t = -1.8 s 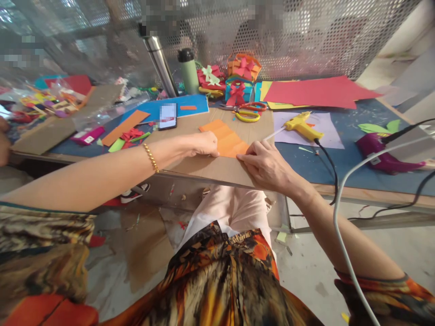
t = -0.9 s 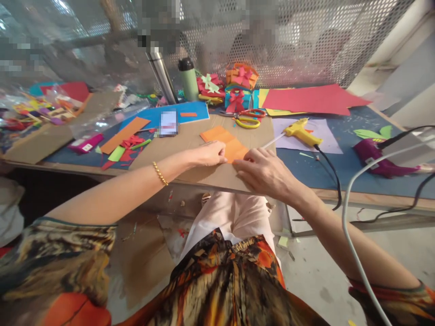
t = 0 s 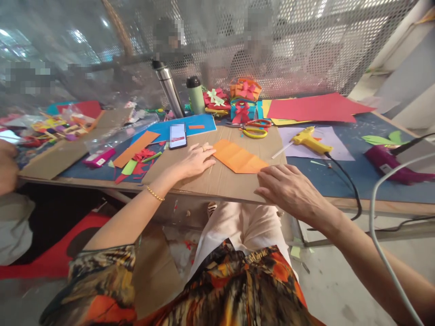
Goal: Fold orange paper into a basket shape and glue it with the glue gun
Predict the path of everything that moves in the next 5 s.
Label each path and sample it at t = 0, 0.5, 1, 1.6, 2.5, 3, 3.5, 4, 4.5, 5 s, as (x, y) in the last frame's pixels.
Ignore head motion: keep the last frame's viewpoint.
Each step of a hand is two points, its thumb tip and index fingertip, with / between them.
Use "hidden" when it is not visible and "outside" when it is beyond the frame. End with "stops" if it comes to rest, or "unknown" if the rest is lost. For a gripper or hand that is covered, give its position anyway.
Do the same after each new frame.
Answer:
folded orange paper: (239, 158) (241, 158) (243, 168) (242, 165) (240, 162) stops
left hand: (212, 160)/(217, 153) (227, 184)/(239, 173) (234, 197)/(238, 196) (232, 181)/(231, 186) (228, 179)/(230, 184) (227, 179)/(232, 184) (226, 178)/(231, 184) (228, 179)/(232, 184) (228, 179)/(232, 179) (224, 179)/(231, 179)
right hand: (256, 187)/(259, 184) (245, 188)/(237, 179) (248, 202)/(245, 193) (246, 199)/(244, 186) (243, 198)/(246, 185) (244, 196)/(246, 183) (243, 197)/(242, 186) (245, 197)/(241, 185) stops

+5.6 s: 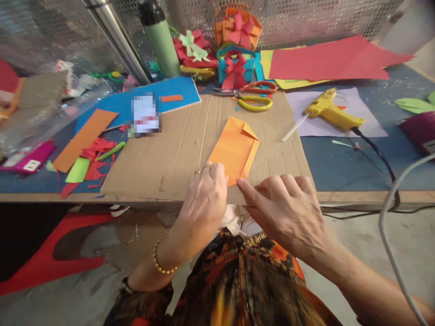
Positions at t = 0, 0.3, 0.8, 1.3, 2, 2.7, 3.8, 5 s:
left hand: (221, 177)/(223, 182) (224, 177)/(224, 184) (238, 189)/(224, 181) (246, 204)/(221, 174) (236, 198)/(222, 173) (244, 204)/(223, 173) (247, 205)/(223, 174) (237, 211)/(223, 186)
right hand: (249, 198)/(241, 184) (249, 198)/(242, 182) (248, 199)/(241, 181) (245, 200)/(241, 182) (247, 198)/(241, 183) (252, 199)/(242, 185) (245, 200)/(241, 185) (231, 202)/(231, 185)

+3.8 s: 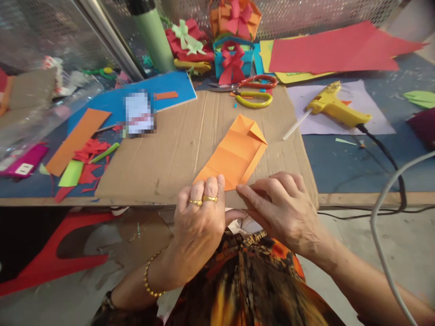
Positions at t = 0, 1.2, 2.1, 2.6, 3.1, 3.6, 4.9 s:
folded orange paper: (234, 155) (234, 159) (233, 158) (236, 158) (245, 157) (244, 140) (252, 137)
left hand: (246, 209)/(220, 176) (236, 214)/(221, 188) (217, 209)/(212, 189) (232, 210)/(223, 191) (235, 216)/(224, 181) (215, 166)/(211, 173) (230, 173)/(216, 168)
right hand: (243, 203)/(239, 187) (229, 205)/(229, 187) (235, 204)/(229, 185) (234, 201)/(229, 188) (235, 210)/(230, 189) (230, 165)/(236, 166) (232, 167)/(232, 166)

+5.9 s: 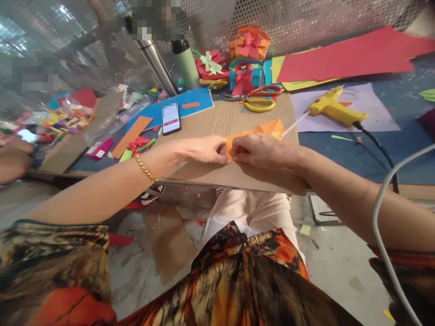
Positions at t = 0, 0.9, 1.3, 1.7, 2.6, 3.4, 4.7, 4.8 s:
folded orange paper: (254, 132) (248, 134) (249, 134) (248, 137) (247, 139) stops
left hand: (228, 163)/(218, 159) (228, 165)/(220, 158) (223, 164)/(220, 158) (222, 164)/(220, 158) (219, 160)/(216, 156) (215, 158)/(214, 154) (212, 160)/(209, 155) (211, 159)/(208, 154)
right hand: (238, 155)/(235, 158) (238, 158)/(227, 159) (236, 158)/(227, 160) (236, 162)/(233, 167) (239, 165)/(231, 168) (240, 165)/(232, 169) unknown

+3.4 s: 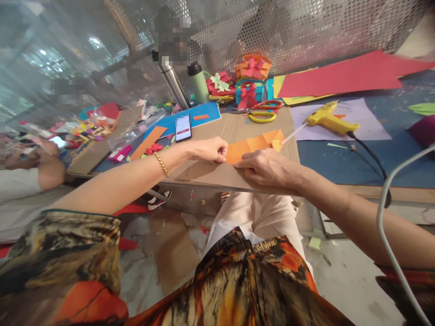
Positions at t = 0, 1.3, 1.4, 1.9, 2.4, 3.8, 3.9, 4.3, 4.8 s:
folded orange paper: (250, 146) (249, 146) (249, 147) (247, 146) (248, 146) (246, 144) (246, 146) (243, 151) (234, 159)
left hand: (222, 163)/(222, 159) (220, 164)/(217, 159) (218, 163)/(216, 158) (215, 162)/(213, 157) (217, 160)/(212, 157) (231, 165)/(238, 162) (237, 170)/(240, 162) (243, 174)/(237, 158) (234, 185)/(225, 163)

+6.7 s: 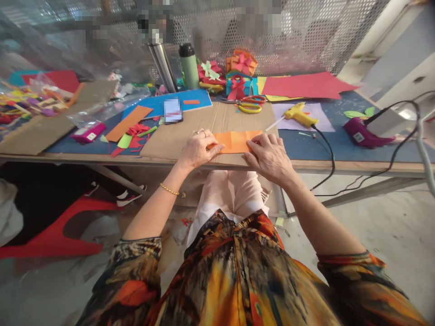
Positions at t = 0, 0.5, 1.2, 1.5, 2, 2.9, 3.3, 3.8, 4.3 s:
folded orange paper: (232, 142) (233, 141) (233, 142) (232, 142) (229, 141) (225, 135) (230, 135) stops
left hand: (224, 146)/(217, 147) (224, 146)/(217, 146) (223, 145)/(217, 147) (222, 146)/(217, 146) (223, 166)/(219, 146) (218, 165)/(220, 139) (227, 172)/(225, 146) (242, 168)/(238, 150) (251, 164)/(237, 146)
right hand: (243, 153)/(247, 148) (244, 151)/(247, 148) (244, 152)/(248, 147) (244, 152)/(246, 147) (245, 155)/(248, 145) (232, 159)/(236, 146) (237, 158)/(240, 145) (230, 159)/(236, 153) (245, 152)/(248, 141)

